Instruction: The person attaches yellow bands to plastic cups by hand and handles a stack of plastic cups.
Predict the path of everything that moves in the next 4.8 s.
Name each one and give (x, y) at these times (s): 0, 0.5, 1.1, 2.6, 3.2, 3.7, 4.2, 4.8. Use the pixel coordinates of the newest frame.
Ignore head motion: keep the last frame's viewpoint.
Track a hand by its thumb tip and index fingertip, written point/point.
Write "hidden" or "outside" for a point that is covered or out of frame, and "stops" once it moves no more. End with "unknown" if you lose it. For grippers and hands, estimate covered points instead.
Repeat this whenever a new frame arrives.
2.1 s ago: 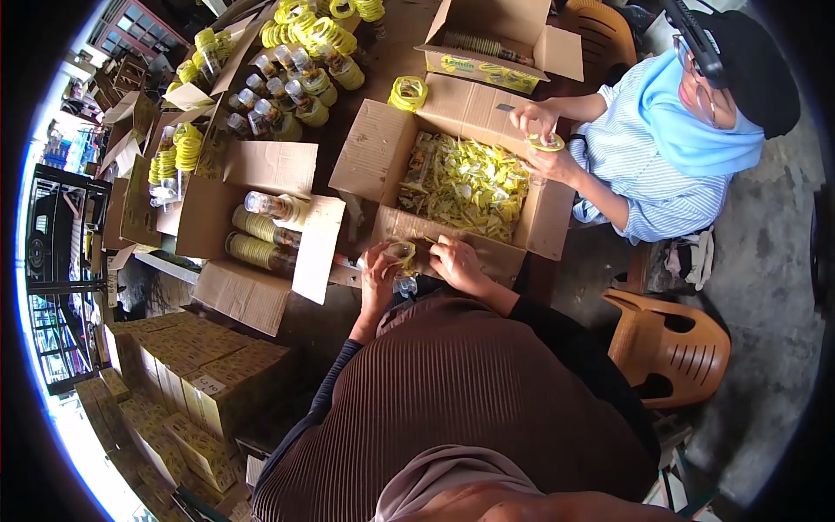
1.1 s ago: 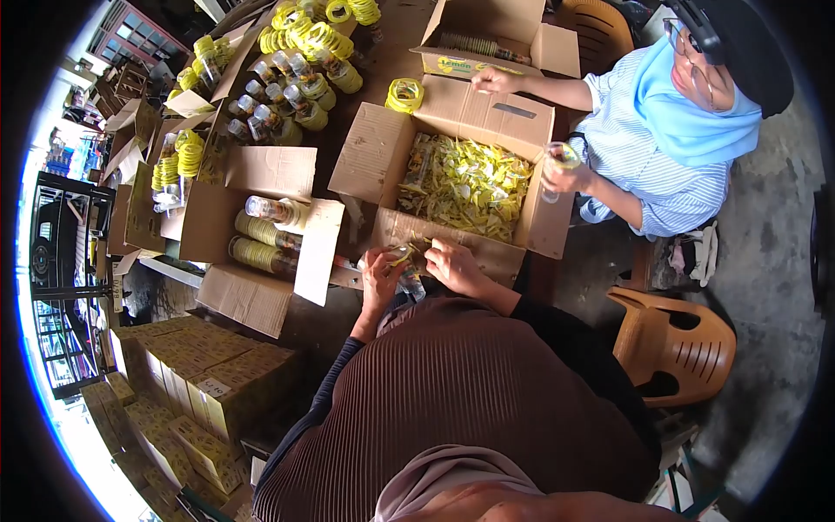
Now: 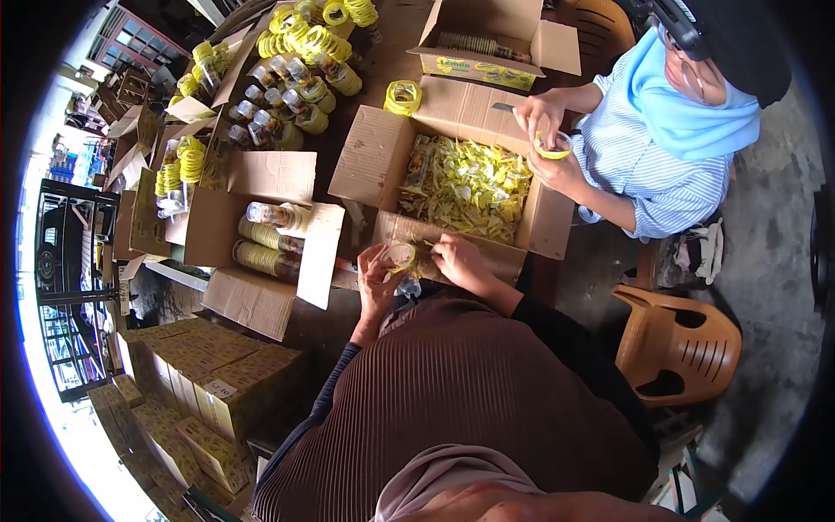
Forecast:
clear plastic cup with yellow rim: (402, 262) (410, 249) (418, 237) (416, 212) (400, 250) (405, 257) (414, 252) (407, 241)
flat metal blade: hidden hidden (455, 250) (455, 250) (447, 219) (432, 230) hidden hidden
left hand: (407, 269)/(397, 263) (404, 258)/(394, 252) (428, 246)/(399, 207) (414, 205)/(404, 183) (404, 233)/(385, 227) (415, 246)/(407, 240) (417, 246)/(408, 242) (417, 249)/(401, 214)
right hand: (437, 253)/(439, 252) (450, 244)/(448, 239) (442, 221)/(438, 222) (468, 208)/(475, 203) (457, 224)/(462, 219) (445, 238)/(445, 232) (438, 247)/(440, 241) (451, 247)/(446, 239)

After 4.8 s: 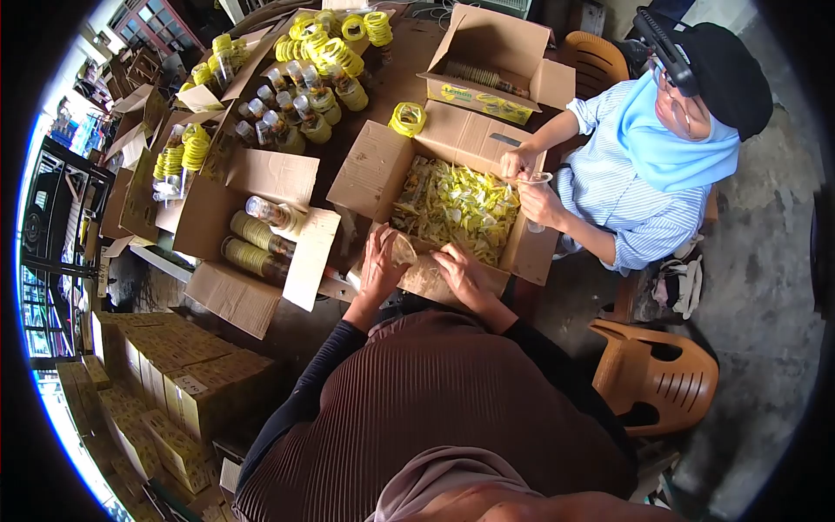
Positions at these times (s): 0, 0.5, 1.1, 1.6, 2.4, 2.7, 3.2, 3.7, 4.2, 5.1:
clear plastic cup with yellow rim: (398, 253) (394, 248) (395, 245) (396, 244) (396, 245) (395, 243) (399, 245) (401, 249) (399, 246) (373, 260)
flat metal blade: hidden (417, 257) (416, 256) (417, 254) (419, 252) (430, 258) stops
left hand: (407, 262)/(396, 226) (402, 257)/(397, 221) (400, 255)/(400, 217) (398, 253)/(400, 216) (400, 254)/(396, 216) (394, 253)/(393, 216) (399, 256)/(402, 215) (410, 269)/(410, 229) (410, 260)/(398, 226) (347, 248)/(372, 225)
right hand: (440, 263)/(436, 255) (426, 265)/(429, 256) (426, 261)/(426, 257) (423, 261)/(424, 259) (418, 258)/(425, 255) (430, 256)/(435, 251) (419, 263)/(417, 254) (423, 258)/(424, 254) (436, 235)/(440, 230) (474, 240)/(480, 229)

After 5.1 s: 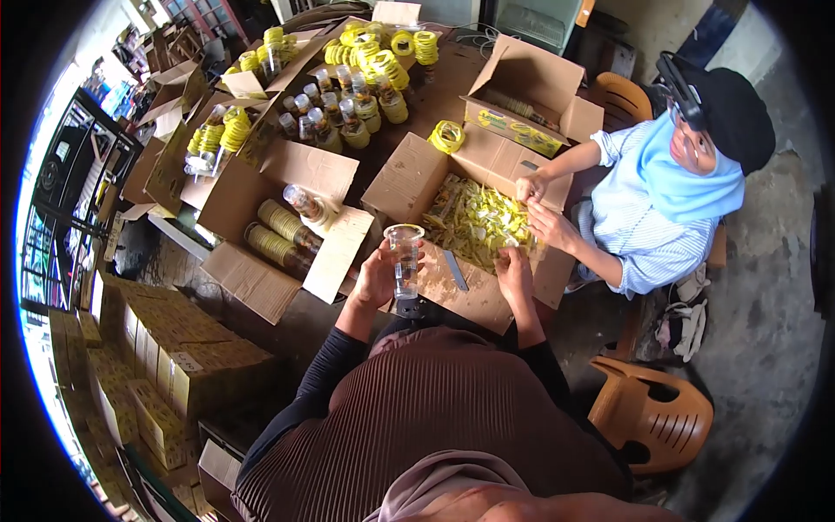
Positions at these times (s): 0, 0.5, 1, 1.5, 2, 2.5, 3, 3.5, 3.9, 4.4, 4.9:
clear plastic cup with yellow rim: (404, 258) (282, 216) hidden hidden hidden hidden hidden hidden hidden hidden hidden
stack of yellow-rimmed plastic cups: (311, 206) (311, 206) (308, 209) (315, 219) (275, 215) (273, 225) (296, 228) (306, 239) (303, 245) (308, 249) (308, 250)
left hand: (383, 243)/(407, 227) (288, 217)/(272, 196) (296, 191)/(300, 186) (308, 217)/(312, 202) (246, 232)/(251, 214) (234, 249)/(243, 222) (252, 245)/(264, 222) (262, 253)/(274, 231) (258, 258)/(270, 235) unknown
right hand: (497, 257)/(504, 247) (502, 273)/(505, 263) (476, 285)/(477, 276) (452, 311)/(456, 306) (397, 279)/(400, 273) (312, 225)/(314, 216) (331, 232)/(336, 229) (342, 243)/(347, 240) (333, 249)/(340, 244) (328, 256)/(341, 249) (327, 259)/(347, 248)

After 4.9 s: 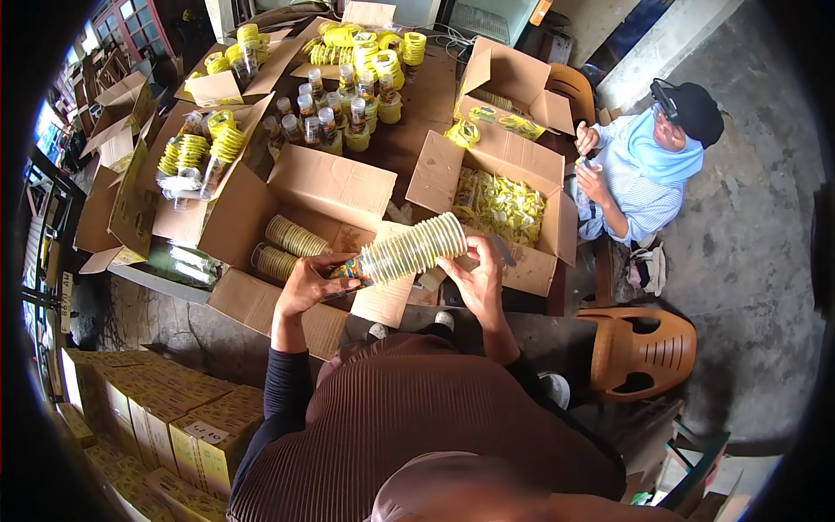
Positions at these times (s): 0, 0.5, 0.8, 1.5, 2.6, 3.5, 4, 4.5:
stack of yellow-rimmed plastic cups: (402, 252) (404, 249) (405, 248) (409, 245) (421, 245) (416, 245) (365, 253) (344, 246)
left hand: (358, 282)/(353, 253) (359, 278)/(354, 252) (360, 276)/(355, 249) (365, 275)/(360, 246) (385, 273)/(376, 249) (375, 279)/(366, 249) (278, 281)/(326, 226) (357, 258)/(333, 213)
right hand: (440, 255)/(461, 240) (436, 254)/(461, 236) (434, 252)/(461, 234) (428, 256)/(464, 226) (429, 261)/(486, 220) (422, 263)/(486, 221) (404, 262)/(424, 235) (390, 273)/(391, 259)

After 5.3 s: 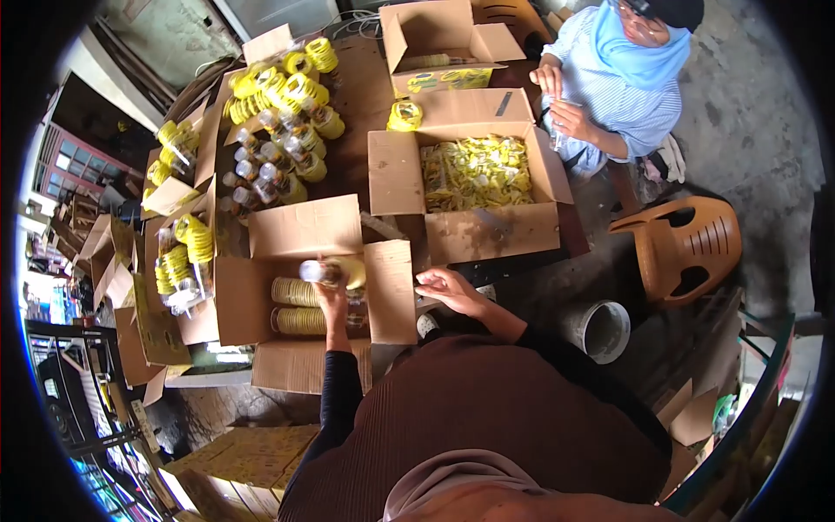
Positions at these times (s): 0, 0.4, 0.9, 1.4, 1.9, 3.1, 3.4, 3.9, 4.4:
stack of yellow-rimmed plastic cups: (333, 271) (334, 271) (350, 267) stops
clear plastic cup with yellow rim: hidden hidden hidden hidden (449, 166) (526, 211) (525, 214) (524, 231) (511, 227)
left hand: (345, 272)/(321, 258) (351, 270)/(320, 255) (344, 224)/(314, 210) (443, 187)/(421, 170) (465, 179)/(440, 162) (529, 224)/(512, 177) (541, 227)/(511, 201) (535, 250)/(511, 223) (520, 240)/(501, 218)
right hand: (419, 288)/(419, 276) (469, 263)/(470, 254) (499, 227)/(500, 215) (541, 224)/(539, 215) (542, 213)/(541, 204) (526, 196)/(525, 186) (529, 199)/(527, 188) (522, 215)/(523, 209) (505, 205)/(510, 202)

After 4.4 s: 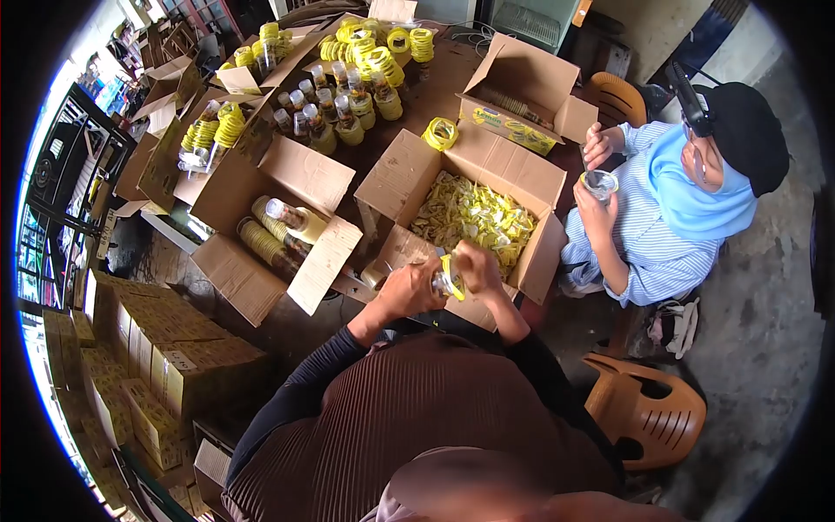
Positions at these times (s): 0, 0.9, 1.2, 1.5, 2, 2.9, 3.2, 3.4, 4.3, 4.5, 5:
clear plastic cup with yellow rim: (444, 278) (449, 262) (459, 261) (460, 268) (459, 277) (442, 254) (447, 260) (458, 270) (477, 311) (480, 310) (482, 302)
left hand: (443, 295)/(440, 264) (451, 275)/(441, 239) (464, 274)/(455, 237) (460, 280)/(461, 251) (454, 289)/(464, 259) (447, 275)/(437, 230) (450, 274)/(444, 231) (462, 284)/(461, 246) (475, 322)/(473, 299) (476, 318)/(471, 298) (483, 307)/(475, 287)
right hand: (451, 256)/(460, 257) (504, 258)/(508, 251) (492, 253)/(504, 243) (471, 254)/(482, 250) (470, 259)/(477, 261) (504, 238)/(507, 242) (498, 244)/(504, 242) (469, 262)/(480, 259) (482, 294)/(487, 295) (484, 291)/(489, 292) (497, 271)/(498, 280)

